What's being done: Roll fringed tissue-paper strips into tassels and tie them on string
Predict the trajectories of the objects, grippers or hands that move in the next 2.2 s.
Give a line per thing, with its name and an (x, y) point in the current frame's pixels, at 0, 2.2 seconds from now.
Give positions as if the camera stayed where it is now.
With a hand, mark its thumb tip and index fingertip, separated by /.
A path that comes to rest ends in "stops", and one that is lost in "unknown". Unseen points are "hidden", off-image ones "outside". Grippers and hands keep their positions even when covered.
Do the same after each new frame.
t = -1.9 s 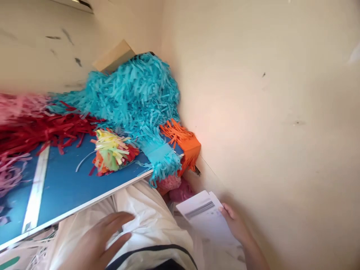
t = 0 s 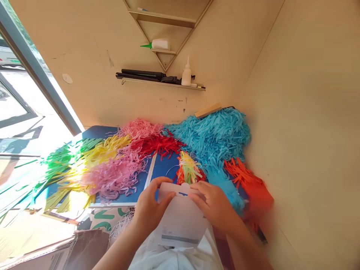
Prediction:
white printed cardboard packaging card: (181, 218) (133, 256)
right hand: (190, 195)/(186, 189) outside

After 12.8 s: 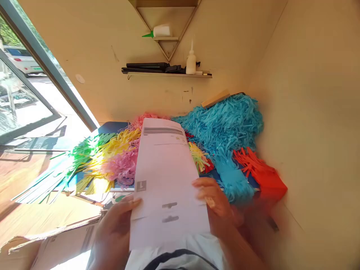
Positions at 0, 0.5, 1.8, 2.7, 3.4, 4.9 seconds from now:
white printed cardboard packaging card: (166, 180) (173, 173) (176, 177) (175, 176) (175, 174) (169, 176)
right hand: (201, 205)/(195, 200) (185, 195)/(188, 200) (188, 200)/(195, 200) (187, 198)/(195, 198) (186, 195)/(193, 196) (186, 201)/(193, 199)

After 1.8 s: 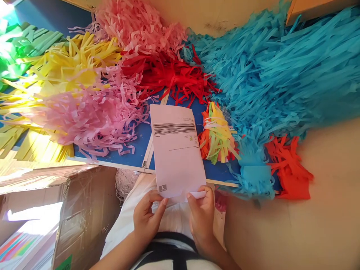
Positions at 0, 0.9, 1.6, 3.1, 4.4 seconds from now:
white printed cardboard packaging card: (177, 152) (176, 153) (176, 150) (167, 151) (177, 157)
left hand: (164, 199)/(164, 203) (166, 204)/(166, 209) (170, 204)/(162, 193) (169, 192)/(174, 188) (158, 219)/(159, 206)
right hand: (190, 192)/(199, 191) (190, 191)/(199, 189) (189, 187)/(198, 186) (187, 192)/(196, 189) (186, 215)/(181, 208)

